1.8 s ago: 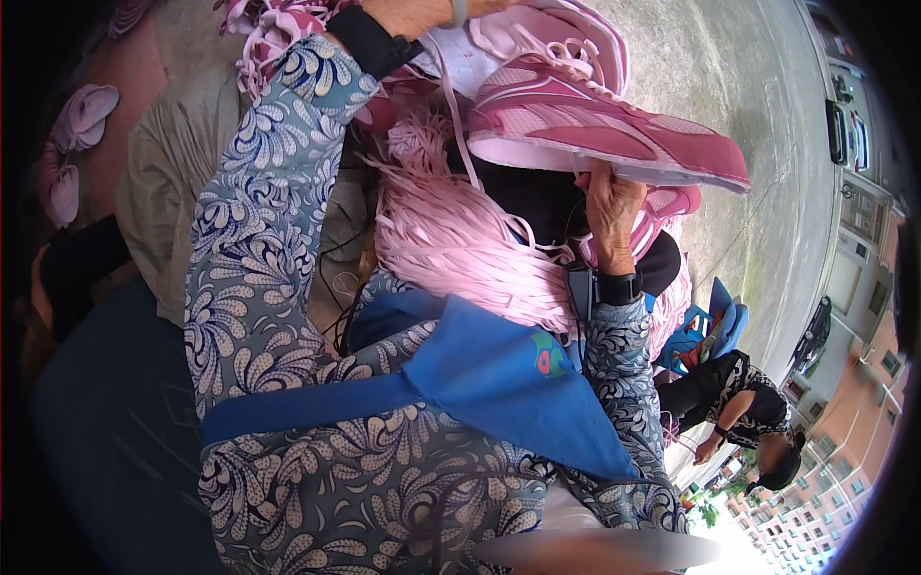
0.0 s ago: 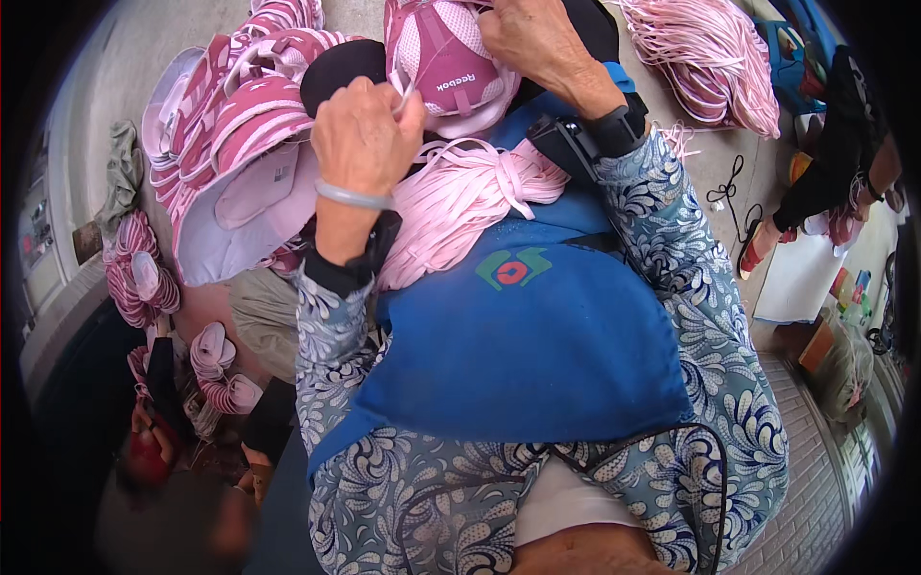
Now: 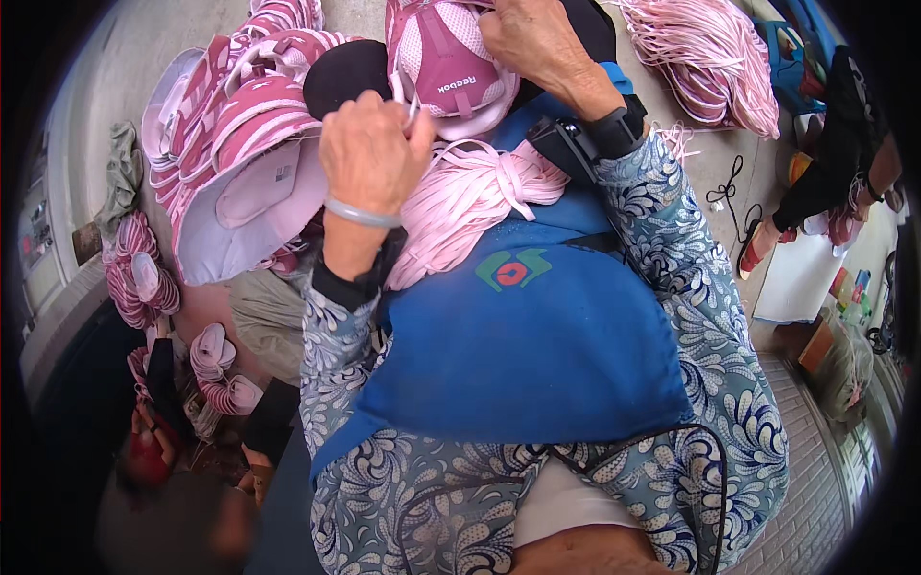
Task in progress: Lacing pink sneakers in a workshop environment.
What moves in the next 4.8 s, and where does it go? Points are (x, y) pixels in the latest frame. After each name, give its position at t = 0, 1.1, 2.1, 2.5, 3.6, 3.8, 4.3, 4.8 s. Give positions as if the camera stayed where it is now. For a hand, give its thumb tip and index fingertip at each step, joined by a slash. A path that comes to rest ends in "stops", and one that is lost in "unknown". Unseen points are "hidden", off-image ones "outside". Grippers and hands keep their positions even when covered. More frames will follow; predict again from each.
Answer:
single pink shoelace: hidden hidden hidden hidden (635, 106) (644, 103) (718, 102) (515, 36)
knotted bundle of pink shoelaces: (468, 198) (468, 198) (482, 189) (514, 178) (510, 165) (508, 164) (508, 162) (475, 189)
left hand: (427, 116)/(399, 122) (447, 121)/(434, 56) (526, 204)/(513, 159) (581, 185)/(578, 142) (593, 184)/(594, 138) (591, 181)/(591, 139) (588, 175)/(588, 113) (568, 28)/(608, 77)
right hand: (494, 9)/outside (490, 50)/(488, 18) (574, 137)/(569, 137) (625, 136)/(626, 141) (639, 114)/(627, 116) (661, 97)/(650, 101) (845, 117)/(836, 97) (578, 132)/(562, 77)

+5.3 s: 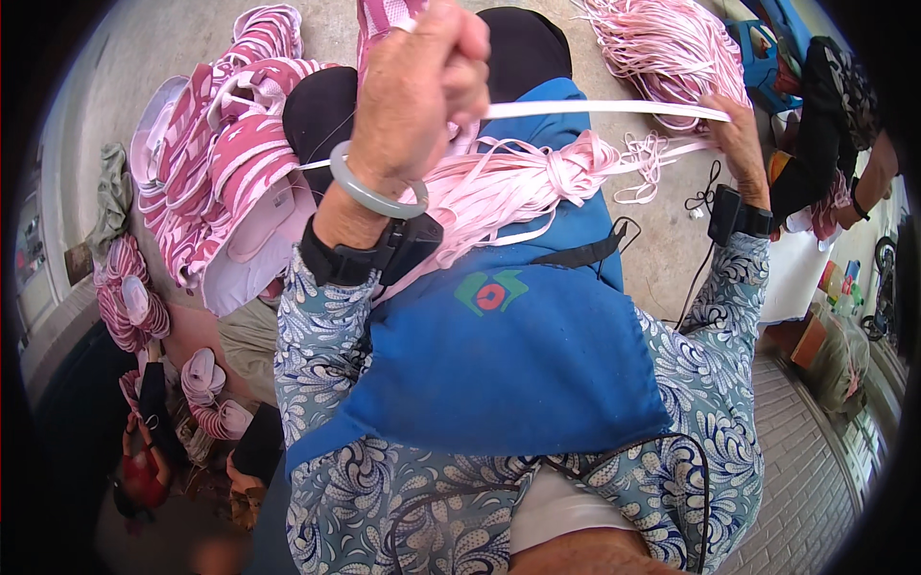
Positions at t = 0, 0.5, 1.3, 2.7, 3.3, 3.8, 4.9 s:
pink Reebok sneaker upper: (386, 29) (386, 29) (386, 29) (386, 29) (386, 29) (426, 65) (436, 74)
single pink shoelace: (604, 108) (431, 53) (326, 72) (456, 120) (404, 148) (485, 141) (471, 168)
left hand: (425, 6)/(458, 52) (378, 68)/(358, 81) (186, 245)/(210, 240) (415, 105)/(432, 108) (100, 287)/(89, 262) (478, 132)/(409, 60) (436, 63)/(429, 74)
right hand: (701, 104)/(692, 108) (473, 51)/(478, 34) unknown

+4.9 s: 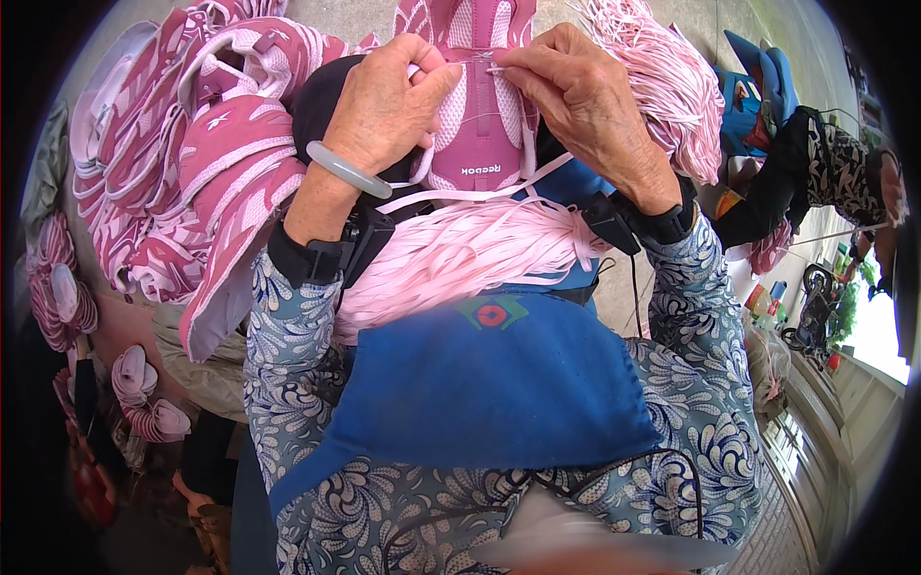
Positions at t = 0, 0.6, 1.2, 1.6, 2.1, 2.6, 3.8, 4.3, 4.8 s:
pink Reebok sneaker upper: (472, 89) (480, 81) (481, 74) (482, 73) (481, 72) (477, 73) (473, 70) (475, 69) (461, 70)
single pink shoelace: (475, 194) (479, 195) (474, 199) (471, 197) (470, 198) (468, 197) (459, 197) (462, 195) (454, 193)
left hand: (461, 69)/(444, 77) (466, 73)/(447, 78) (466, 77)/(446, 78) (465, 79)/(444, 78) (469, 79)/(448, 78) (465, 78)/(445, 78) (463, 86)/(442, 74) (427, 57)/(423, 56) (388, 54)/(397, 58)
right hand: (515, 74)/(507, 56) (517, 63)/(517, 58) (518, 71)/(518, 74) (521, 66)/(522, 73) (529, 72)/(525, 80) (511, 71)/(508, 75) (499, 65)/(495, 54) (488, 68)/(486, 51) (444, 50)/(456, 42)

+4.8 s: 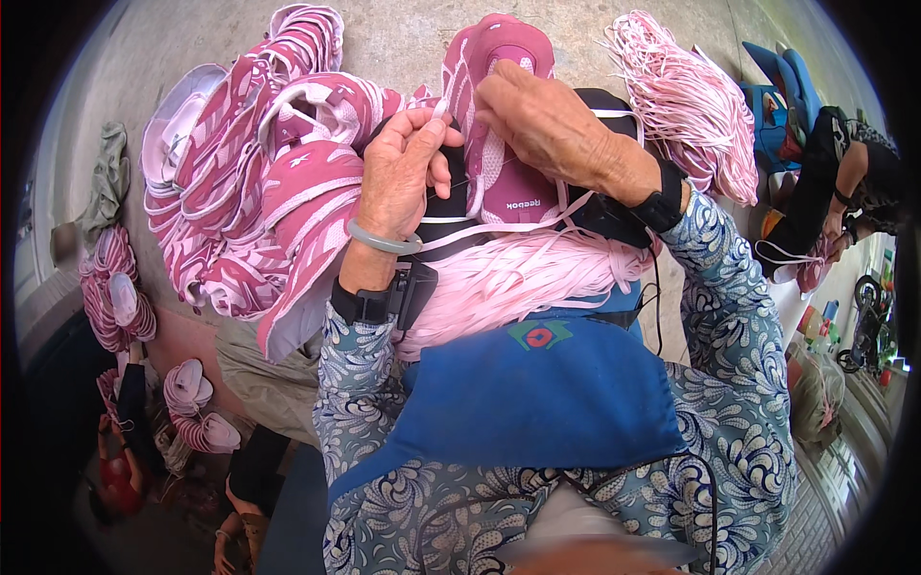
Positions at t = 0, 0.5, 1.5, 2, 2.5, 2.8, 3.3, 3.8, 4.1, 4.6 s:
pink Reebok sneaker upper: (501, 122) (505, 126) (505, 126) (494, 124) (529, 146) (529, 146) (529, 146) (529, 146) (529, 146) (504, 127)
single pink shoelace: (504, 227) (507, 224) (277, 95) (239, 249) (379, 281) (493, 1) (486, 178) (575, 178) (485, 103) (483, 105)
right hand: (485, 106)/(495, 98) (484, 94)/(470, 81) (555, 82)/(549, 82) (514, 139)/(524, 98) (570, 81)/(550, 54) (559, 44)/outside (669, 31)/(623, 29) (862, 156)/(871, 136) (550, 99)/(538, 81) (528, 107)/(519, 92)

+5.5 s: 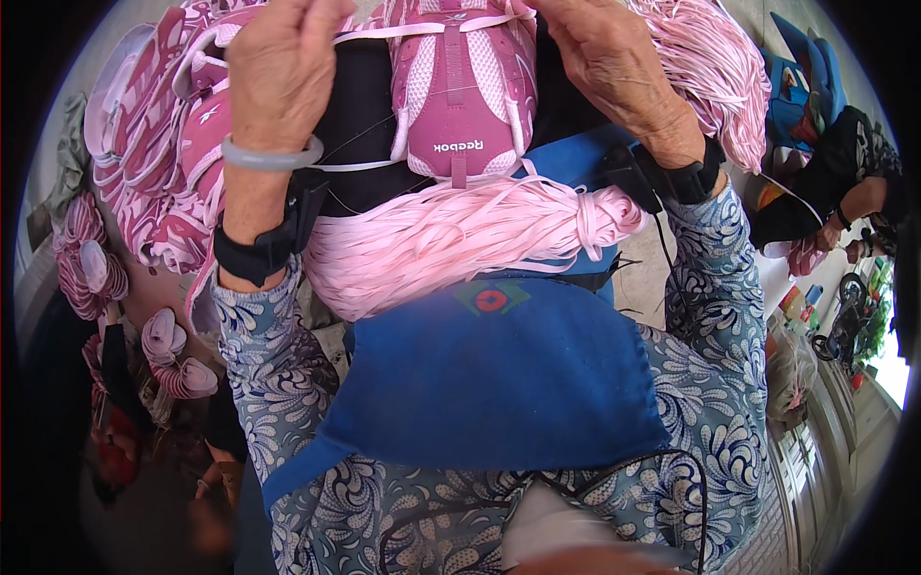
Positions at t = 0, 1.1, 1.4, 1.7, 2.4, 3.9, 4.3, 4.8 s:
single pink shoelace: (449, 27) (423, 34) (405, 38) (443, 32) (453, 29) stops
left hand: outside/(365, 2) (430, 84)/(405, 80) (403, 87)/(397, 90) (365, 73)/(381, 65) (389, 45)/(392, 48) (413, 6)/(404, 5) (419, 9)/(407, 1) (420, 12)/(413, 11)
right hand: (547, 18)/outside (456, 122)/(447, 86) (472, 114)/(460, 76) (543, 53)/(536, 34) (524, 37)/(524, 19) (510, 17)/(523, 19) (513, 18)/(528, 21) (507, 16)/(522, 13)

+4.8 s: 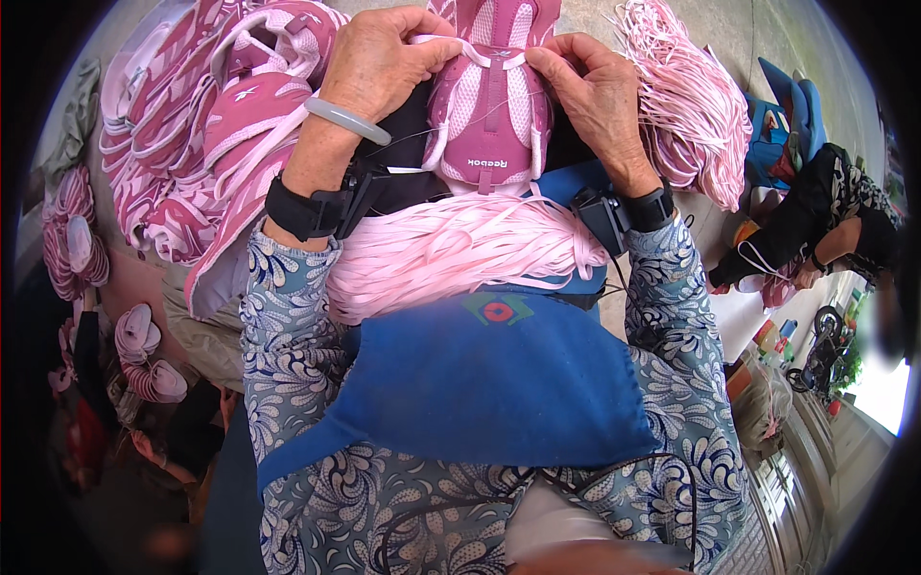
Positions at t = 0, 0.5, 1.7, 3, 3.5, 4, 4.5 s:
pink Reebok sneaker upper: (492, 86) (490, 91) (513, 75) (492, 60) (484, 62) (484, 58) (478, 82)
single pink shoelace: (484, 60) (484, 61) (513, 53) (478, 36) (463, 39) (469, 29) (467, 48)
left hand: (458, 40)/(450, 38) (472, 66)/(464, 46) (528, 80)/(510, 68) (455, 55)/(463, 17) (444, 40)/(461, 25) (450, 48)/(453, 26) (463, 50)/(474, 39)
right hand: (532, 56)/(543, 54) (527, 97)/(547, 64) (547, 108)/(540, 76) (476, 82)/(497, 69) (464, 60)/(489, 58) (465, 54)/(492, 57) (464, 67)/(488, 68)

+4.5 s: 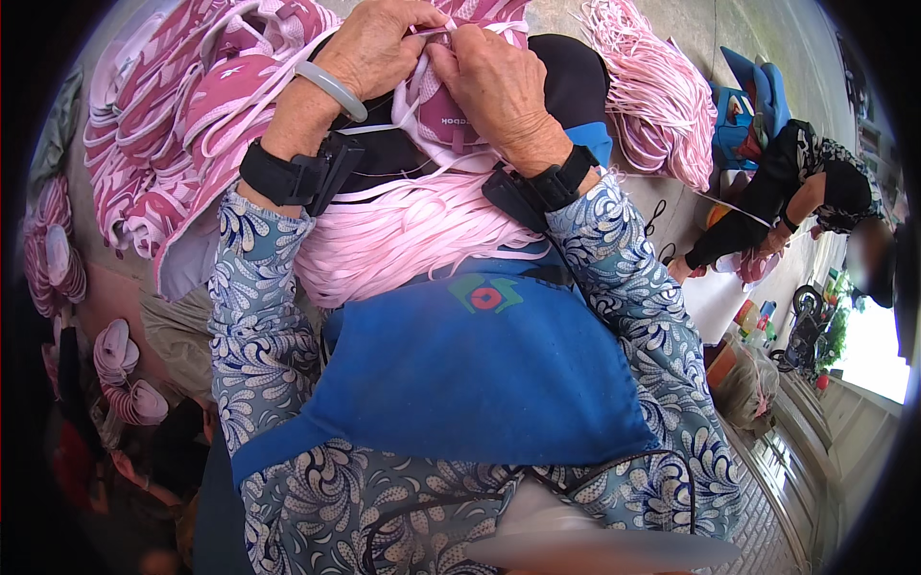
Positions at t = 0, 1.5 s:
single pink shoelace: (443, 30) (647, 90)
left hand: (440, 29)/(450, 20) (423, 73)/(425, 77)
right hand: (440, 49)/(462, 51) (866, 268)/(855, 273)

